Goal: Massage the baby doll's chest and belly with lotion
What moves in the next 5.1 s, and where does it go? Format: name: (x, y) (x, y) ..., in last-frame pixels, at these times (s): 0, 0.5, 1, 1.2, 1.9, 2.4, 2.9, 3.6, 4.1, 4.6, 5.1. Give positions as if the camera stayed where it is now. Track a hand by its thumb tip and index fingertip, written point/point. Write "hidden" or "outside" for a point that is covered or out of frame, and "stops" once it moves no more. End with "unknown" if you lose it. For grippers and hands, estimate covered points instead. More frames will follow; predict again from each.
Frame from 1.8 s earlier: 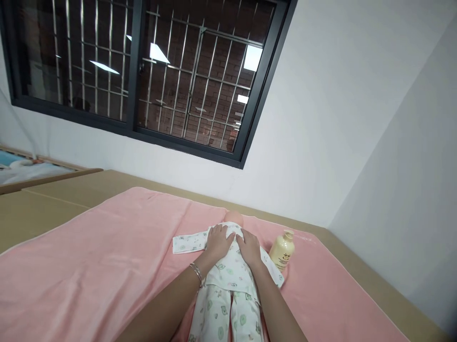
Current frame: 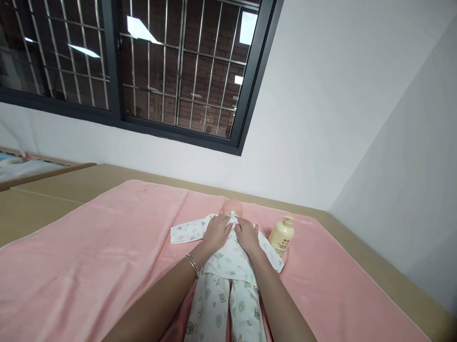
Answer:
right hand: (238, 224)/(235, 219) (239, 224)/(240, 218) (238, 226)/(240, 232) (239, 226)/(240, 227) (241, 227)/(239, 221) (240, 228)/(239, 222) (242, 227)/(240, 229) (243, 227)/(241, 225) (242, 227)/(241, 220) (242, 226)/(240, 222) (241, 227)/(238, 217)

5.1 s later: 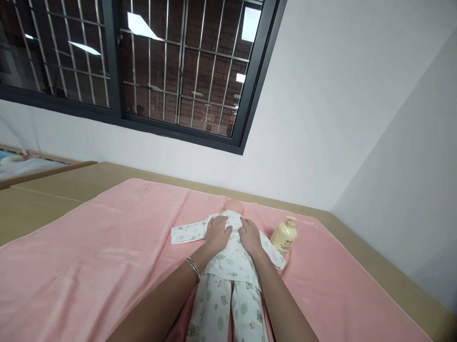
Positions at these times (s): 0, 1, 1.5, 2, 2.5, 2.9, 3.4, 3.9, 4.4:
left hand: (229, 224)/(230, 218) (228, 224)/(229, 217) (230, 225)/(228, 215) (228, 225)/(230, 221) (230, 225)/(231, 220) (230, 225)/(232, 221) (226, 223)/(226, 213) (226, 222)/(226, 214) (230, 212)/(232, 208)
right hand: (243, 227)/(239, 216) (242, 226)/(240, 219) (242, 225)/(241, 219) (243, 227)/(240, 219) (244, 228)/(239, 220) (247, 228)/(241, 221) (239, 227)/(236, 215) (235, 227)/(234, 215) (266, 217)/(262, 203)

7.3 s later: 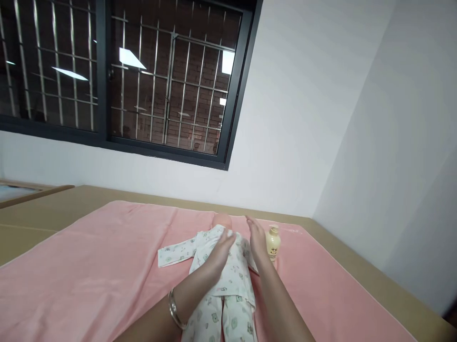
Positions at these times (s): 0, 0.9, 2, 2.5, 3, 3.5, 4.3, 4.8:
left hand: (235, 233)/(234, 226) (215, 236)/(215, 229) (215, 238)/(214, 230) (216, 237)/(216, 231) (222, 238)/(218, 229) (216, 239)/(218, 234) (218, 239)/(216, 229) (215, 240)/(214, 232)
right hand: (248, 220)/(244, 214) (225, 245)/(218, 237) (222, 242)/(218, 234) (217, 248)/(212, 234) (220, 241)/(218, 230) (229, 239)/(231, 230) (226, 238)/(223, 231) (225, 236)/(225, 236)

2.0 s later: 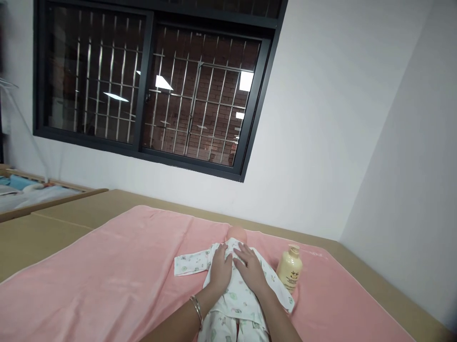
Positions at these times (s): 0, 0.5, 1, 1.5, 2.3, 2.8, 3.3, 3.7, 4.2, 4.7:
right hand: (237, 257)/(232, 248) (231, 263)/(226, 247) (234, 256)/(232, 243) (243, 255)/(246, 245) (241, 253)/(237, 246) (240, 251)/(240, 251) stops

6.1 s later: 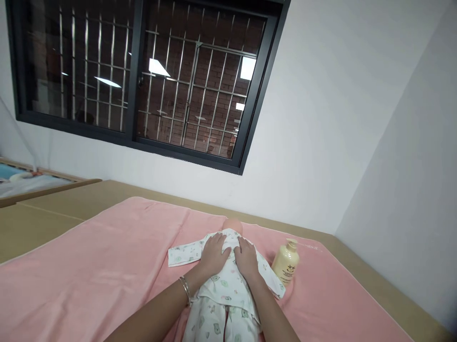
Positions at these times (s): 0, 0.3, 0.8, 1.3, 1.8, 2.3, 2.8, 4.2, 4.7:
right hand: (240, 246)/(236, 239) (240, 247)/(237, 248) (240, 247)/(237, 244) (240, 247)/(238, 238) stops

